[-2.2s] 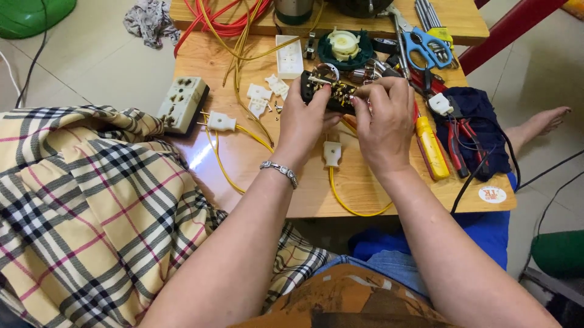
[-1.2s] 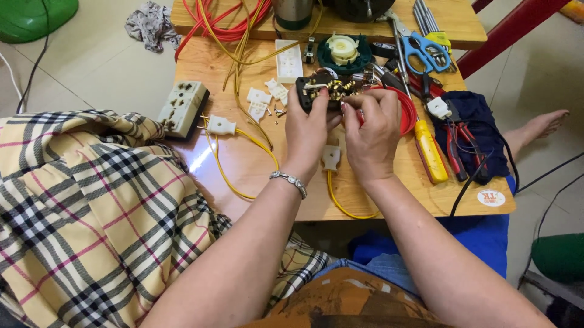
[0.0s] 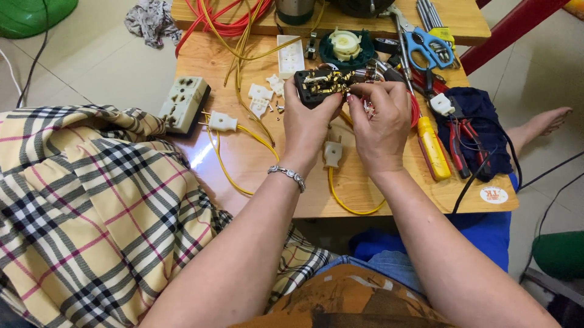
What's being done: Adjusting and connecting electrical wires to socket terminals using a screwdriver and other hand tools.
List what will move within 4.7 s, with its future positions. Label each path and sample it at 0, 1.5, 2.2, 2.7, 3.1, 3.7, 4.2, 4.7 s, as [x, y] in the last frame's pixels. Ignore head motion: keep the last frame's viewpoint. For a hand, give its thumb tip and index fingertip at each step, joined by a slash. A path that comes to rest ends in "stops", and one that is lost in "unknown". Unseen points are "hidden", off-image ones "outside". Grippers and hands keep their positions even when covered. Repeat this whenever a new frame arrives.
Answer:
left hand: [338, 94]/[305, 74] [341, 92]/[310, 71] [338, 92]/[314, 68] [335, 87]/[310, 76] [337, 87]/[308, 76] [339, 85]/[309, 77] [337, 87]/[313, 83] [332, 91]/[309, 86]
right hand: [350, 98]/[352, 91] [353, 95]/[351, 94] [347, 100]/[346, 96] [345, 104]/[348, 78] [337, 106]/[340, 78] [338, 108]/[339, 80] [337, 111]/[336, 87] [337, 111]/[334, 90]

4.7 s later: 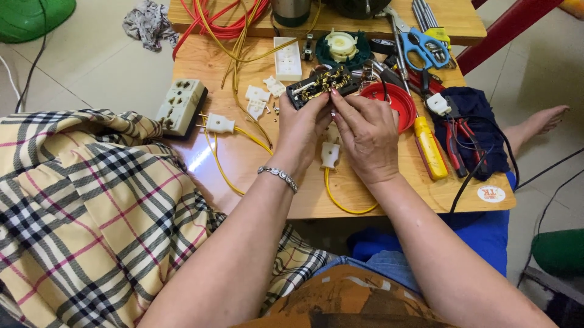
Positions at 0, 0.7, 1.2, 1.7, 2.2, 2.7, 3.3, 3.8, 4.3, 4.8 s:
black socket base with brass terminals: [321, 86] [328, 85] [329, 84] [329, 86] [329, 91] [303, 83] [285, 79] [284, 80] [287, 75] [291, 72]
orange tester screwdriver: [349, 124] [349, 124] [349, 124] [349, 124] [349, 124] [349, 124] [352, 126] [348, 128] [349, 96] [333, 99]
white plug with yellow cord: [329, 154] [329, 154] [329, 154] [329, 154] [329, 154] [329, 154] [329, 154] [316, 152] [315, 153] [310, 150]
left hand: [328, 92]/[306, 88] [337, 95]/[314, 82] [336, 93]/[312, 77] [338, 93]/[313, 83] [329, 98]/[307, 84] [301, 90]/[284, 80] [273, 79]/[282, 87] [301, 82]/[284, 88] [300, 84]/[288, 84] [298, 90]/[286, 81]
right hand: [333, 113]/[330, 91] [349, 95]/[352, 90] [352, 93]/[352, 90] [349, 96]/[352, 93] [344, 103]/[346, 101] [370, 101]/[367, 91] [346, 133]/[352, 123] [342, 133]/[355, 127] [350, 107]/[354, 96] [339, 105]/[331, 94]

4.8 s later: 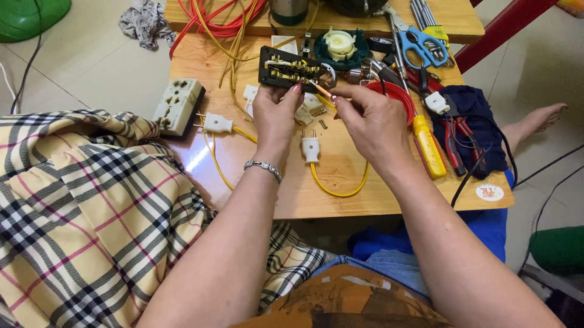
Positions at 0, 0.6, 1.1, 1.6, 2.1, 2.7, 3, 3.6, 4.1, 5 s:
black socket base with brass terminals: [290, 70] [293, 70] [296, 69] [295, 69] [298, 70] [295, 81] stops
orange tester screwdriver: [332, 97] [334, 99] [337, 100] [340, 97] [346, 101] [339, 108] stops
left hand: [297, 88]/[285, 80] [300, 88]/[289, 79] [302, 92]/[294, 78] [303, 92]/[294, 79] [306, 92]/[296, 78] [301, 102]/[292, 87] stops
right hand: [338, 103]/[330, 92] [341, 101]/[332, 91] [343, 102]/[335, 96] [341, 107]/[333, 90] [342, 109]/[347, 101] [339, 119]/[342, 114] [338, 111]/[338, 114] [336, 113]/[331, 107] [336, 111]/[333, 106] [329, 114]/[329, 107]

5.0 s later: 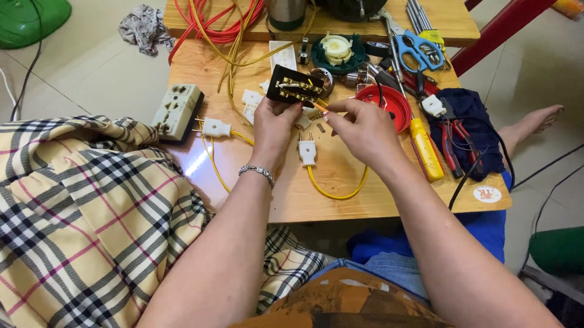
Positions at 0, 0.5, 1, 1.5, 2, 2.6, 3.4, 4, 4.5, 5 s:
black socket base with brass terminals: [296, 87] [298, 87] [285, 80] [310, 79] [315, 83] [326, 91] [316, 85] [290, 106] [284, 106] [276, 100]
orange tester screwdriver: [335, 113] [336, 112] [344, 125] [350, 157] stops
left hand: [300, 106]/[291, 90] [303, 106]/[293, 90] [287, 85]/[281, 87] [310, 86]/[300, 82] [314, 92]/[309, 91] [319, 95]/[308, 90] [304, 71]/[301, 91] [290, 87]/[283, 98] [284, 88]/[277, 103] [260, 80]/[266, 93]
right hand: [328, 118]/[328, 111] [334, 116]/[330, 111] [343, 137]/[343, 113] [349, 107]/[347, 95] [348, 99]/[350, 88] [359, 98]/[357, 103] [328, 111]/[340, 90] [315, 131]/[316, 114] [308, 104]/[302, 96] [294, 86]/[284, 82]

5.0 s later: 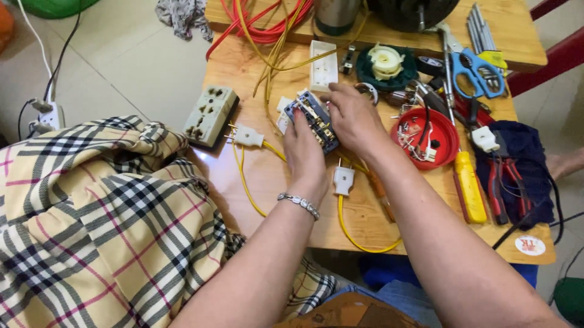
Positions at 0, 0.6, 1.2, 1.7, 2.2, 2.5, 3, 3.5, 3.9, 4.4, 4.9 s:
white socket cover: [324, 66] [325, 75] [330, 101] [334, 99] [349, 86] [341, 89] [340, 99] [343, 100] [336, 101] [331, 98] [342, 100]
left hand: [300, 102]/[301, 110] [298, 102]/[298, 112] [299, 111]/[300, 117] [299, 112]/[303, 118] [299, 111]/[305, 118] [299, 112]/[301, 118] [307, 110]/[297, 120] [335, 114]/[306, 120] stops
right hand: [330, 104]/[320, 99] [323, 105]/[317, 99] [336, 125]/[335, 112] [345, 121]/[351, 111] [375, 101]/[366, 105] [374, 103]/[366, 110] [359, 111]/[364, 107] [356, 110]/[364, 106] [349, 115]/[355, 106] [341, 122]/[350, 109] [354, 113]/[362, 104]

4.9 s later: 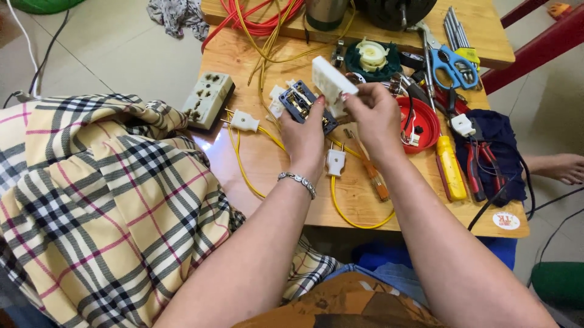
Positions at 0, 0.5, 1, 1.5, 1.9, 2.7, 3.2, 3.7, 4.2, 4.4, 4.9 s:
white socket cover: [334, 86] [343, 85] [337, 80] [341, 80] [336, 84] [339, 93] [345, 89] [352, 89] [339, 91] [334, 96] [338, 102]
left hand: [328, 96]/[296, 106] [328, 109]/[293, 81] [343, 101]/[339, 94] [337, 98]/[336, 94] [341, 97]/[337, 94] [332, 90]/[330, 92] [331, 92]/[329, 89] [339, 108]/[336, 99] [299, 88]/[294, 68] [300, 86]/[281, 69] [307, 91]/[281, 92]
right hand: [345, 96]/[353, 89] [367, 90]/[370, 95] [353, 92]/[359, 92] [348, 92]/[358, 92] [357, 88]/[363, 94] [344, 93]/[351, 102] [370, 91]/[369, 100] [379, 91]/[381, 100] [368, 97]/[371, 94] [357, 103]/[354, 98] [356, 109]/[359, 97]

